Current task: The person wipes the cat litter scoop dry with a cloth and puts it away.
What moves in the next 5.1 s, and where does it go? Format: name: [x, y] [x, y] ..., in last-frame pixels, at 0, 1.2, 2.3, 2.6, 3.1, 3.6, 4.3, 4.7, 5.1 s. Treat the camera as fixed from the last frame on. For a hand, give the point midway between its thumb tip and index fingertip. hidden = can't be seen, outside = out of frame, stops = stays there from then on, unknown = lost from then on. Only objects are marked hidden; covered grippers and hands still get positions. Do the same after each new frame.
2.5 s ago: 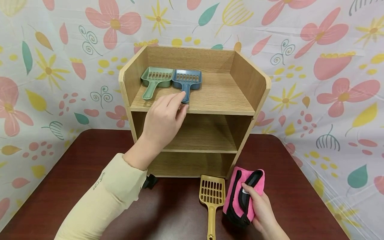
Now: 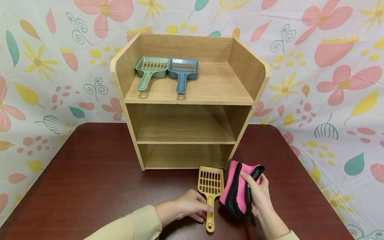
yellow litter scoop: [211, 188] [207, 181] [202, 175] [201, 176] [192, 172] [202, 183] [201, 182] [204, 176] [204, 172]
pink and black cloth: [241, 188] [228, 193] [226, 192] [227, 193] [238, 188] [230, 184] [221, 192] [221, 190] [220, 186]
left hand: [217, 210] [213, 203] [206, 196] [205, 197] [191, 190] [196, 201] [194, 199] [198, 188] [194, 177]
right hand: [252, 171] [243, 176] [246, 173] [246, 172] [261, 168] [244, 167] [222, 177] [223, 175] [227, 171]

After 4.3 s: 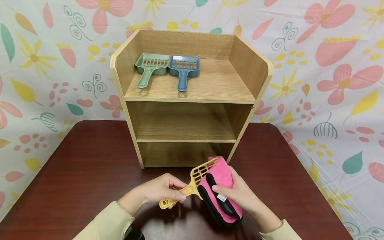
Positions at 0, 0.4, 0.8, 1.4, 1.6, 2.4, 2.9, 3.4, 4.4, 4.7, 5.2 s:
yellow litter scoop: [201, 180] [204, 174] [204, 170] [203, 172] [203, 171] [202, 177] [200, 171] [199, 167] [206, 170] [207, 168] [204, 168]
pink and black cloth: [221, 191] [221, 188] [220, 184] [226, 174] [224, 173] [215, 175] [218, 173] [215, 172] [213, 179] stops
left hand: [194, 197] [198, 186] [194, 175] [194, 173] [194, 172] [193, 174] [190, 170] [188, 169] [199, 178] [200, 179] [195, 180]
right hand: [222, 176] [223, 173] [227, 169] [228, 161] [223, 161] [211, 166] [219, 163] [223, 159] [221, 169] [221, 168] [226, 164]

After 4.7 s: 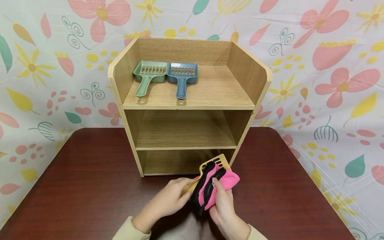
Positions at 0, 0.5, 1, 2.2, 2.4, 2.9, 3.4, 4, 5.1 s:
yellow litter scoop: [208, 175] [204, 175] [197, 172] [203, 186] [204, 190] [209, 198] [203, 193] [207, 200] [201, 179]
pink and black cloth: [214, 186] [214, 183] [212, 179] [223, 185] [224, 187] [219, 191] [223, 190] [218, 192] [225, 179]
left hand: [201, 186] [195, 187] [188, 185] [194, 189] [196, 191] [200, 193] [193, 190] [198, 192] [190, 181]
right hand: [222, 174] [227, 170] [221, 168] [225, 172] [222, 176] [215, 181] [222, 181] [218, 184] [230, 169]

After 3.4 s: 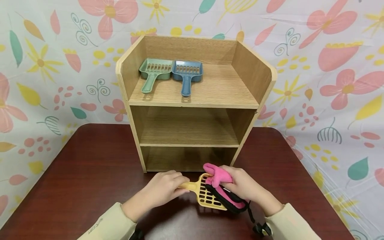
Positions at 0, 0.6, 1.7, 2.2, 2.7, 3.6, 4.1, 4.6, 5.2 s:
yellow litter scoop: [205, 191] [209, 197] [203, 176] [203, 174] [206, 174] [210, 173] [210, 174] [210, 173] [213, 174]
pink and black cloth: [224, 188] [220, 190] [227, 177] [230, 177] [223, 179] [218, 183] [228, 177] [229, 176] [225, 183]
left hand: [195, 187] [200, 189] [192, 178] [193, 180] [197, 184] [202, 191] [200, 190] [202, 186] [203, 189]
right hand: [223, 179] [220, 182] [232, 168] [237, 167] [236, 169] [229, 169] [234, 168] stops

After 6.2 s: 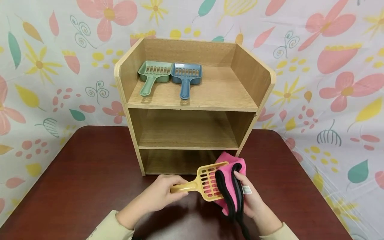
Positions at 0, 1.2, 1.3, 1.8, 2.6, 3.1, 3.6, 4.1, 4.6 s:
pink and black cloth: hidden [233, 183] [236, 179] [220, 183] [224, 181] [224, 180] [226, 185] [234, 182] [228, 181]
left hand: [194, 190] [191, 183] [190, 182] [193, 182] [197, 185] [197, 182] [199, 181] [196, 181] [201, 185]

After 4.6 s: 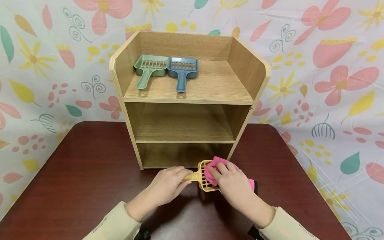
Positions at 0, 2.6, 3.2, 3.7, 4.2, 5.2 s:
pink and black cloth: [224, 174] hidden [226, 177] [227, 180] [228, 185] [243, 180]
left hand: [198, 178] [196, 180] [197, 179] [199, 183] [197, 182] [184, 173]

